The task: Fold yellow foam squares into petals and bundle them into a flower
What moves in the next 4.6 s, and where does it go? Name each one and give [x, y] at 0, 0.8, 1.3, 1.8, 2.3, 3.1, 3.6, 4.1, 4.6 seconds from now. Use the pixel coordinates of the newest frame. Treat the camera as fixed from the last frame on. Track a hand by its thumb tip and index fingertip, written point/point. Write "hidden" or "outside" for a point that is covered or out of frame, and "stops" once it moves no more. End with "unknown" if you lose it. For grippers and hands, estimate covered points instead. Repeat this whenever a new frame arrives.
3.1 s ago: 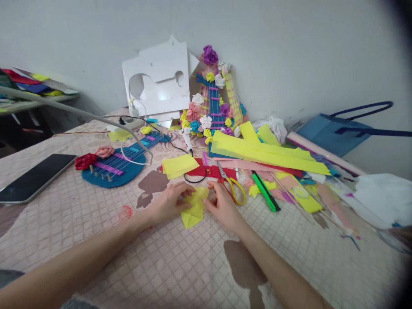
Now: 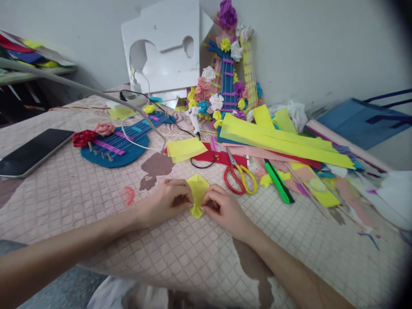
left hand: [192, 203]/[191, 207] [189, 202]/[189, 205] [188, 202]/[189, 205] [190, 202]/[192, 205] [191, 216]/[192, 205] [186, 199]/[193, 202] [193, 215]/[202, 209] [191, 216]/[204, 202] [192, 216]/[199, 201]
right hand: [205, 208]/[204, 209] [206, 207]/[206, 208] [206, 207]/[205, 208] [205, 208]/[202, 208] [203, 217]/[201, 208] [198, 211]/[199, 205] [215, 202]/[205, 196] [214, 210]/[203, 208] [207, 206]/[203, 207]

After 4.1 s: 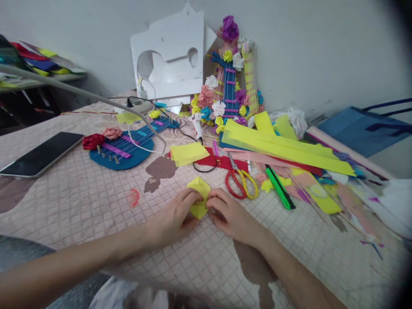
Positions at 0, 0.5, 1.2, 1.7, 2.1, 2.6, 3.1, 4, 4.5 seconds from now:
left hand: [193, 219]/[206, 205] [194, 219]/[201, 204] [202, 213]/[200, 210] [189, 203]/[190, 206] [192, 205]/[190, 209] [179, 203]/[182, 203] [176, 204]/[178, 206] [178, 201]/[176, 203] [177, 202]/[176, 203]
right hand: [215, 214]/[205, 211] [209, 210]/[205, 210] [209, 209]/[205, 210] [210, 205]/[208, 208] [210, 207]/[206, 202] [210, 207]/[205, 210] [210, 204]/[208, 206] stops

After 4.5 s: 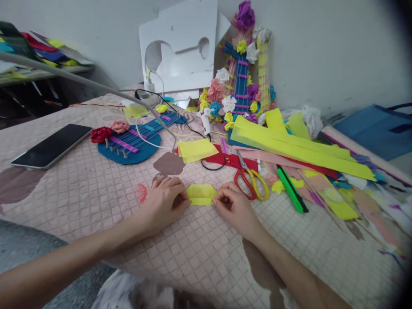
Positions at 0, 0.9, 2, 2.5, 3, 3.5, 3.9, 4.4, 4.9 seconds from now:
folded yellow craft sheet: [202, 195] [201, 195] [201, 194] [201, 194] [201, 194] [201, 194] [207, 194] [202, 199] [199, 187]
left hand: [185, 200]/[184, 201] [184, 199]/[183, 202] [185, 200]/[184, 202] [184, 199]/[185, 198] [190, 201]/[189, 200] [182, 198]/[184, 197] [199, 195]/[200, 191] [209, 191]/[210, 188] [193, 180]/[194, 177]
right hand: [218, 201]/[218, 205] [217, 199]/[217, 203] [218, 201]/[218, 202] [219, 201]/[217, 201] [215, 198]/[214, 199] [221, 200]/[217, 199] [218, 200]/[217, 197] [228, 193]/[227, 191] [226, 199]/[223, 197]

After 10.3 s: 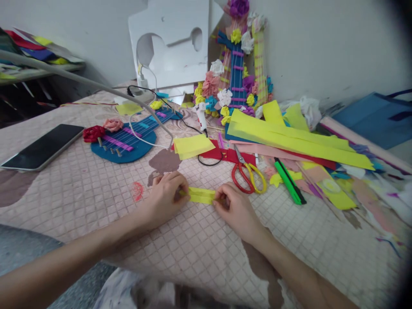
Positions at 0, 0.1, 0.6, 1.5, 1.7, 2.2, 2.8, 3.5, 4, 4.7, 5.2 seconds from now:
folded yellow craft sheet: [202, 196] [201, 196] [200, 195] [201, 194] [203, 191] [202, 192] [202, 190] [210, 190] [211, 192] [212, 194] [209, 186]
left hand: [183, 196]/[186, 194] [184, 195]/[188, 195] [189, 196]/[187, 194] [191, 198]/[194, 196] [189, 189]/[187, 192] [189, 187]/[186, 188] [185, 187]/[187, 187] [205, 188]/[205, 192] [208, 191]/[205, 195] [210, 191]/[208, 195] [209, 190]/[208, 188]
right hand: [219, 202]/[218, 201] [220, 202]/[216, 202] [213, 199]/[216, 201] [218, 200]/[212, 201] [219, 195]/[219, 198] [219, 191]/[219, 192] [219, 192]/[217, 191] [220, 196]/[220, 182] [219, 196]/[218, 196] [220, 196]/[215, 197] [223, 192]/[223, 195]

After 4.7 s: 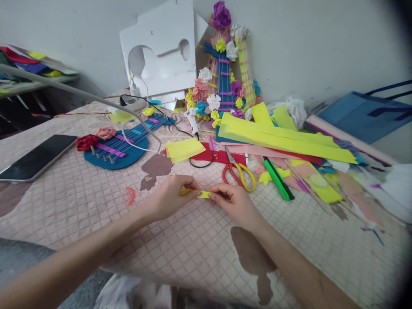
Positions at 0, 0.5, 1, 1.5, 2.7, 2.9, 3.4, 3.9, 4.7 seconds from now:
folded yellow craft sheet: [202, 195] [198, 187] [199, 189] [198, 188] [213, 181] [214, 178] [241, 161] [285, 168] [280, 168]
left hand: [199, 192]/[199, 196] [198, 191]/[198, 189] [195, 186]/[197, 191] [191, 179]/[197, 182] [203, 180]/[202, 183] [199, 171]/[197, 172] [231, 165]/[226, 168] [274, 176]/[271, 180] unknown
right hand: [210, 196]/[205, 198] [212, 192]/[213, 195] [210, 193]/[212, 196] [211, 192]/[213, 196] [227, 180]/[229, 187] [231, 179]/[233, 185] [269, 168]/[272, 168] [276, 178]/[281, 177] [279, 172]/[284, 171]

